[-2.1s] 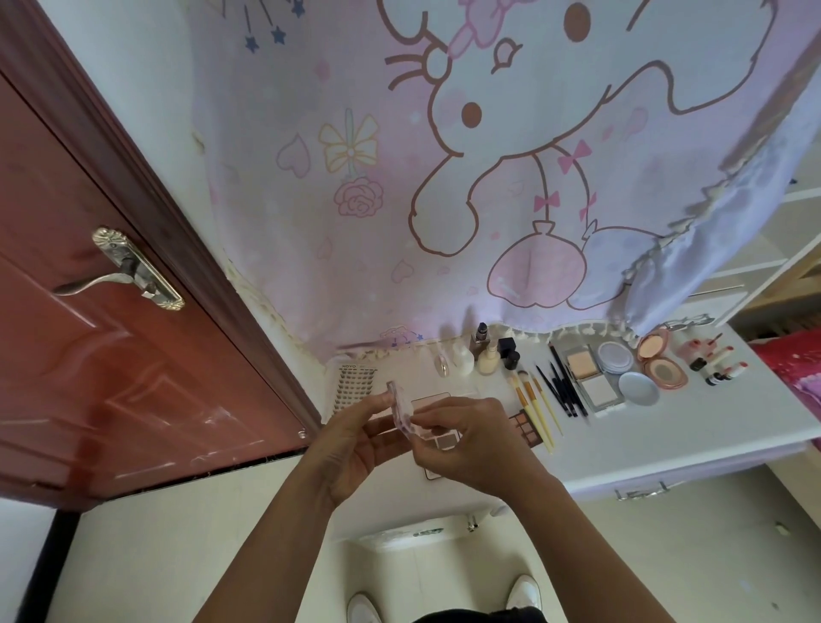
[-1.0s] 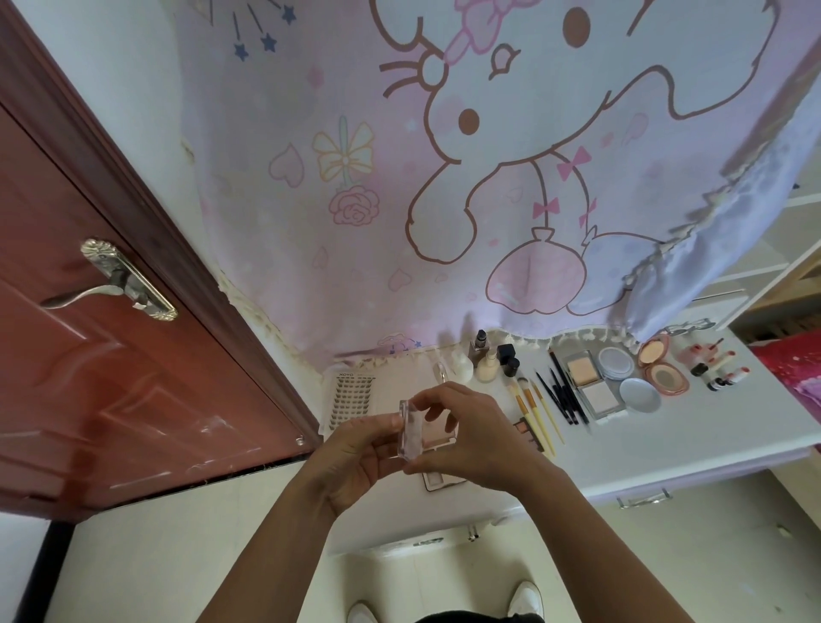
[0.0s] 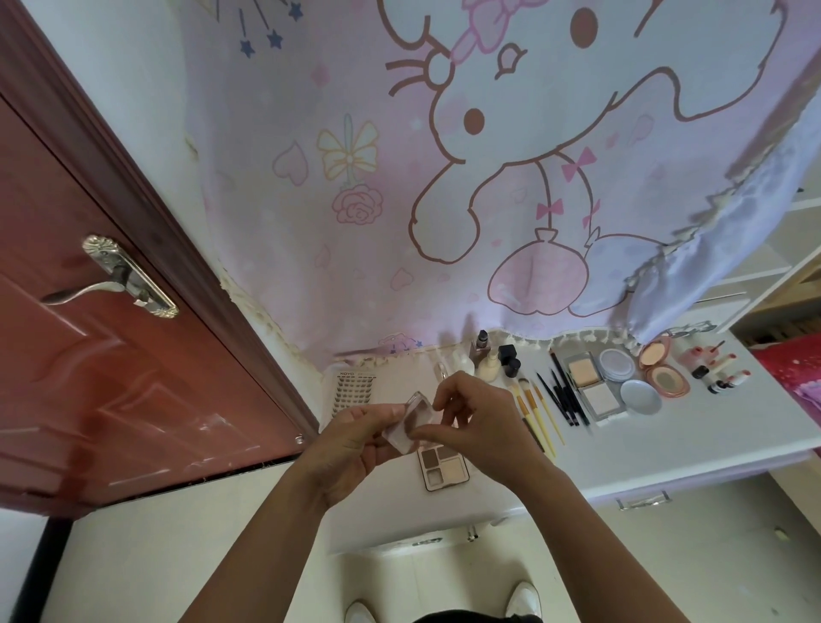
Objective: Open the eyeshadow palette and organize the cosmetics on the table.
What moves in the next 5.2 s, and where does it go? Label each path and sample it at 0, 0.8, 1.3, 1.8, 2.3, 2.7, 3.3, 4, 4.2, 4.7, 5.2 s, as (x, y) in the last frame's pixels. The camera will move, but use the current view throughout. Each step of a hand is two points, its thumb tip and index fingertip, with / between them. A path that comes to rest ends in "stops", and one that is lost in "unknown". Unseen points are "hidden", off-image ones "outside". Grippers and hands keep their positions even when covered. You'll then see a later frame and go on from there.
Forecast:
small clear four-color eyeshadow palette: (409, 423) (395, 394) (398, 396) (405, 408) (407, 413) (409, 406) (419, 409) (395, 463) (395, 480) (409, 482) (411, 482)
left hand: (403, 411)/(420, 413) (382, 374)/(403, 381) (402, 402)/(408, 397) (399, 409)/(411, 392) (406, 417)/(414, 395) (399, 415)/(410, 403) (385, 407)/(376, 392) (357, 440)/(359, 430) (365, 449)/(366, 440) (382, 445)/(388, 434) (381, 424)/(375, 415)
right hand: (414, 434)/(436, 410) (409, 403)/(401, 386) (413, 402)/(401, 388) (423, 397)/(413, 405) (405, 422)/(410, 421) (426, 406)/(418, 416) (438, 417)/(433, 398) (383, 488)/(402, 449) (378, 499)/(409, 468) (393, 501)/(431, 476) (393, 500)/(425, 490)

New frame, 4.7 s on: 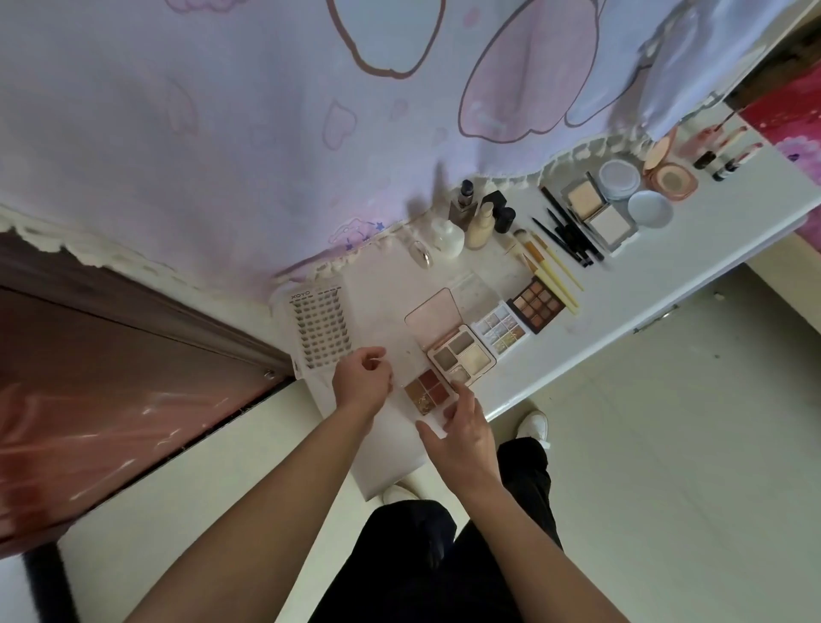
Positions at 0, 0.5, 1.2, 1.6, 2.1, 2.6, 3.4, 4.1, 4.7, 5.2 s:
clear false eyelash case: (321, 326) (321, 326) (310, 366) (307, 365) (342, 392) (458, 363) (423, 388) (458, 369) (464, 353) (431, 374)
left hand: (383, 365)/(384, 351) (373, 343)/(360, 335) (264, 364)/(276, 370) (240, 337)/(269, 333) (289, 363)/(340, 364) (468, 358)/(387, 294) (466, 402)/(407, 327) (418, 354)/(424, 325) (329, 331)/(386, 307) (298, 304)/(365, 313)
right hand: (421, 422)/(453, 379) (421, 422)/(451, 396) (393, 359)/(393, 328) (372, 345)/(367, 314) (418, 432)/(378, 389) (536, 369)/(470, 357) (493, 443)/(434, 364) (486, 463)/(460, 319) (534, 303)/(519, 301) (542, 401)/(462, 339)

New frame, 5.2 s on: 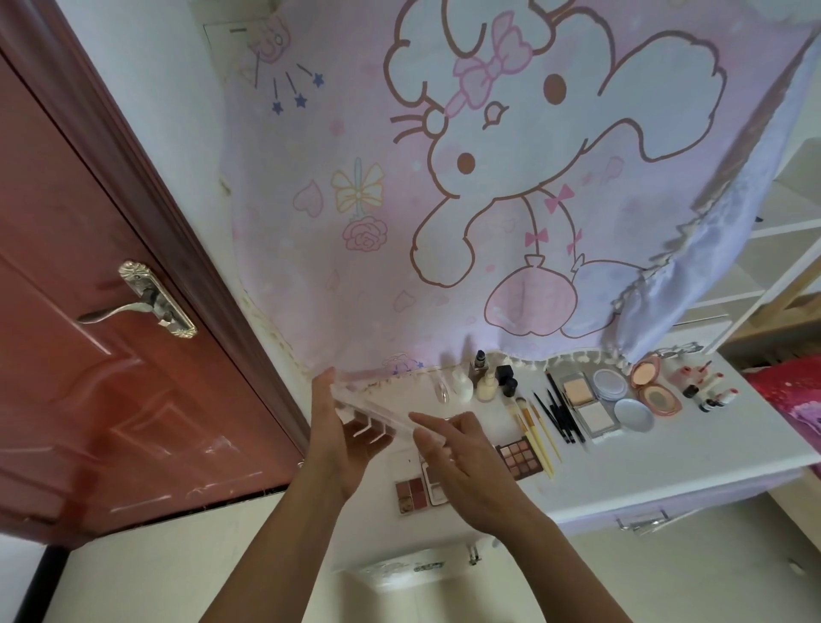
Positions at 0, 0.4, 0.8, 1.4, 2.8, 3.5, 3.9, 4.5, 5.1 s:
clear false eyelash case: (385, 417) (392, 408) (385, 401) (391, 401) (412, 416) (408, 392) (388, 391) (399, 427) (369, 405)
left hand: (342, 366)/(371, 388) (392, 402)/(377, 378) (397, 407)/(373, 365) (394, 390)/(362, 362) (397, 419)/(405, 400) (417, 400)/(388, 362) (393, 398)/(383, 362) (367, 430)/(389, 379) (325, 399)/(333, 382)
right hand: (420, 435)/(409, 412) (434, 411)/(407, 402) (421, 420)/(400, 398) (427, 407)/(401, 400) (455, 406)/(463, 417) (430, 415)/(413, 392) (411, 417)/(400, 387) (481, 365)/(455, 371) (421, 365)/(412, 356)

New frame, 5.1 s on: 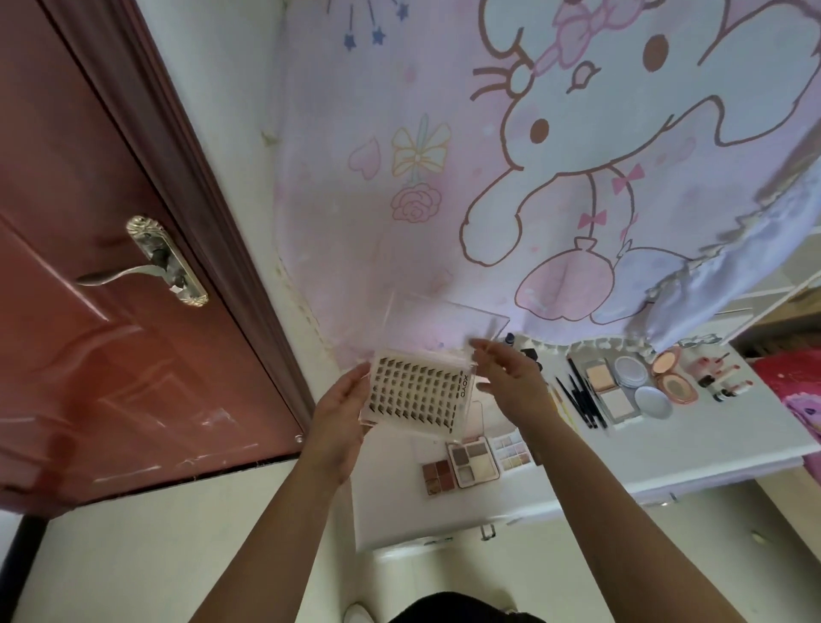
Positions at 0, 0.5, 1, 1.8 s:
clear false eyelash case: (418, 393) (394, 366) (395, 396) (402, 382)
left hand: (369, 385)/(377, 366) (358, 365)/(360, 351) (359, 398)/(363, 393) (363, 376)/(370, 372)
right hand: (476, 353)/(467, 343) (436, 344)/(430, 333) (420, 355)/(413, 354) (439, 355)/(436, 370)

